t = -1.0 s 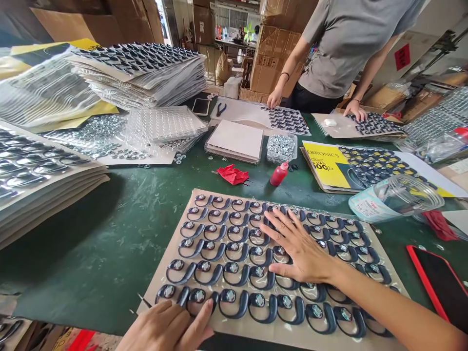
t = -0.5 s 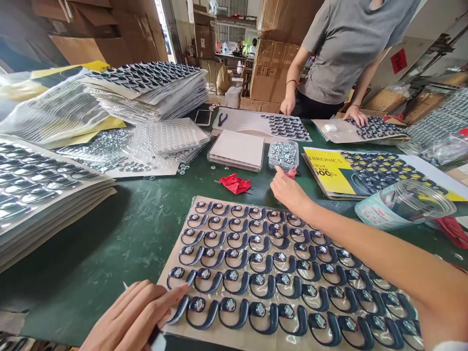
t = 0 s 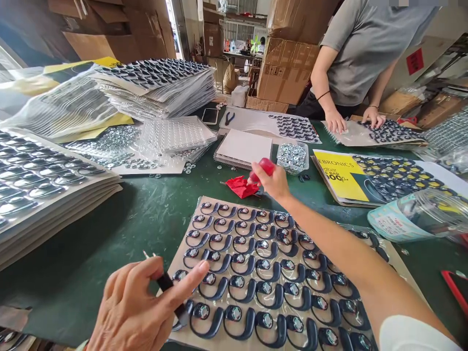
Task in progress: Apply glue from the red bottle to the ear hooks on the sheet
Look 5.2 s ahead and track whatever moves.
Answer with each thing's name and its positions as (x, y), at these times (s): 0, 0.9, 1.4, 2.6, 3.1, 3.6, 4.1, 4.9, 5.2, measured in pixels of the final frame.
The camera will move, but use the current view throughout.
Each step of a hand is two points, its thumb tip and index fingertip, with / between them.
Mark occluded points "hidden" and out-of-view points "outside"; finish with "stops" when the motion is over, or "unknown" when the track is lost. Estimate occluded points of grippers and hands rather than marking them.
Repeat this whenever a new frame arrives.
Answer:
red glue bottle: (262, 171) (263, 247) (262, 251) (267, 245) (267, 245) (265, 249) (264, 247) (263, 286) (264, 287)
black tweezers: (167, 286) (234, 298) (236, 298) (236, 294) (235, 289) (206, 292) (209, 280) (230, 341) (230, 338)
left hand: (160, 283)/(199, 266) outside/(238, 316) (242, 343)/(239, 313) (234, 332)/(236, 309) (228, 311)/(239, 304) (222, 284)/(234, 285) (222, 276)/(232, 276) outside outside
right hand: (257, 160)/(255, 176) (248, 262)/(250, 259) (245, 268)/(251, 264) (250, 256)/(252, 253) (249, 257)/(254, 259) (248, 264)/(253, 264) (246, 268)/(252, 263) (243, 317)/(250, 294) (244, 321)/(249, 294)

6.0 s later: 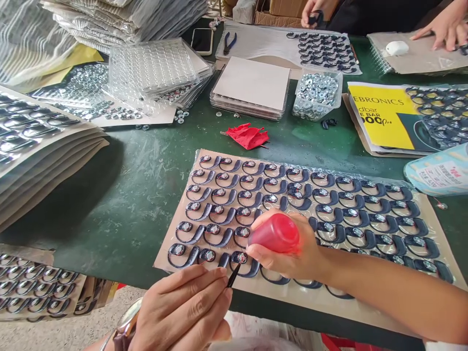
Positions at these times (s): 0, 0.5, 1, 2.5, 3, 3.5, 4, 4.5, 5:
red glue bottle: (274, 235) (278, 235) (272, 247) (435, 207) (456, 210) (283, 93) (310, 109) (297, 128) (293, 130)
black tweezers: (231, 280) (229, 277) (190, 279) hidden hidden hidden (265, 175) (271, 165) (271, 165)
left hand: (224, 333)/(230, 298) (222, 315)/(227, 297) (208, 271)/(223, 274) unknown
right hand: (249, 252)/(257, 247) (250, 251)/(262, 251) (245, 277)/(253, 253) outside/(393, 207) outside/(406, 200) (269, 84)/(265, 100) (297, 102)/(298, 127) (281, 130)/(283, 141) (278, 132)/(279, 143)

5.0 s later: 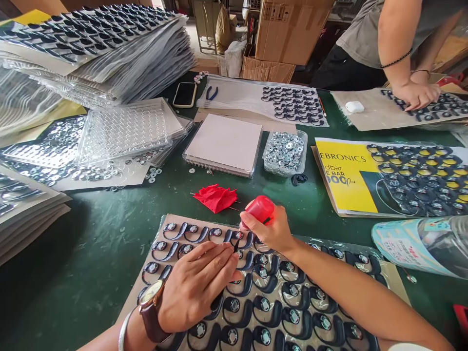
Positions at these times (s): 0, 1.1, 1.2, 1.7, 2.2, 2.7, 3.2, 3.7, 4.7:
red glue bottle: (257, 211) (261, 209) (261, 209) (259, 213) (259, 207) (260, 233) (260, 230) (262, 228) (261, 235)
black tweezers: (233, 255) (211, 269) (209, 270) (207, 238) (202, 245) (231, 273) (232, 275) (232, 274) (207, 260)
left hand: (233, 276)/(240, 260) (227, 262)/(238, 255) (225, 257)/(236, 252) (223, 236)/(232, 237) (219, 242)/(228, 241) (232, 302)/(236, 284) (233, 301)/(238, 284) (231, 300)/(238, 284) (221, 256)/(230, 257)
right hand: (241, 215)/(245, 221) (245, 211)/(252, 226) (245, 212)/(252, 226) (243, 216)/(248, 227) (244, 215)/(248, 219) (242, 241)/(247, 239) (242, 238)/(247, 239) (244, 234)/(249, 236) (242, 244)/(247, 244)

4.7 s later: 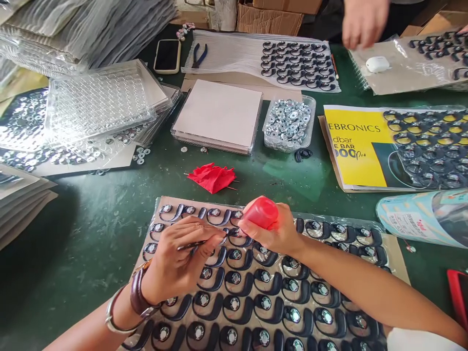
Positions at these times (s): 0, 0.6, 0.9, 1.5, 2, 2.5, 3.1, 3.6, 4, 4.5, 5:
red glue bottle: (260, 214) (261, 230) (257, 237) (261, 235) (263, 233) (262, 233) (258, 246) (264, 255) (257, 267) (259, 261) (260, 259)
black tweezers: (201, 242) (226, 282) (227, 284) (228, 281) (229, 280) (227, 280) (194, 276) (220, 323) (223, 322) stops
left hand: (216, 238)/(227, 238) (225, 314)/(231, 294) (229, 314)/(233, 293) (228, 315)/(232, 293) (228, 315)/(232, 293) (225, 310)/(233, 292) (210, 270)/(224, 271) outside/(228, 330) outside/(230, 331) outside/(232, 331) outside/(234, 334)
right hand: (239, 224)/(245, 224) (240, 240)/(247, 238) (235, 253)/(244, 248) (238, 247)/(249, 246) (241, 243)/(250, 243) (241, 244)/(249, 250) (233, 263)/(243, 252) (239, 270)/(249, 264) (233, 289)/(244, 278) (237, 276)/(247, 271) (237, 273)/(246, 274)

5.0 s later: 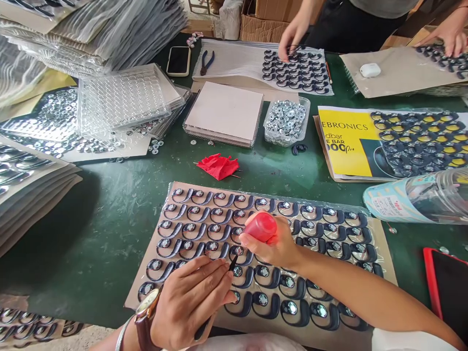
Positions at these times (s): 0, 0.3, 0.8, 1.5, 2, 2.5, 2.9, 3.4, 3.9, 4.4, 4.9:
red glue bottle: (260, 228) (261, 229) (260, 233) (267, 248) (259, 258) (264, 255) (262, 253) (266, 253) (268, 261) (261, 269) (267, 280)
black tweezers: (230, 270) (222, 283) (203, 275) (206, 325) (225, 313) (225, 311) (224, 311) (212, 317) (198, 304) (202, 284) outside
left hand: (228, 295)/(238, 280) (223, 290)/(236, 276) (219, 269)/(231, 265) (217, 319)/(229, 305) (230, 334)/(234, 314) (231, 331)/(236, 312) (230, 332)/(236, 313) (220, 312)/(235, 307) (217, 294)/(230, 293) (216, 280)/(224, 284) outside/(228, 350)
right hand: (240, 238)/(248, 241) (241, 237)/(248, 245) (241, 243)/(248, 247) (243, 263)/(254, 260) (238, 273)/(245, 263) (245, 265)/(250, 261) (243, 263)/(250, 262) (247, 261)/(252, 264) (247, 269)/(254, 269) (240, 286)/(246, 275) (244, 300)/(251, 289)

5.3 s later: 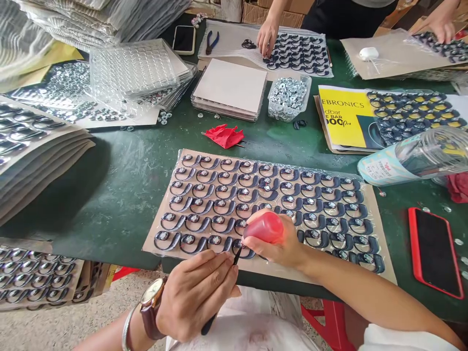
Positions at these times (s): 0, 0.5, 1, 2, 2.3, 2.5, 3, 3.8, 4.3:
red glue bottle: (264, 229) (267, 228) (271, 226) (266, 233) (267, 236) (266, 235) (284, 215) (408, 184) (376, 189)
black tweezers: (229, 274) (229, 273) (228, 273) (208, 253) (209, 253) (207, 252) (205, 251) (198, 242) (172, 240)
left hand: (236, 286)/(238, 271) (235, 284)/(238, 270) (234, 281)/(239, 269) (222, 249)/(235, 250) (222, 248)/(236, 249) (222, 247)/(234, 249) (217, 247)/(227, 249) (202, 239)/(215, 238) (174, 236)/(190, 236)
right hand: (244, 240)/(251, 233) (248, 235)/(253, 234) (251, 232)/(259, 236) (247, 244)/(253, 244) (247, 247)/(253, 241) (248, 246)/(252, 241) (269, 224)/(266, 219) (419, 174)/(382, 181) (389, 176)/(364, 187)

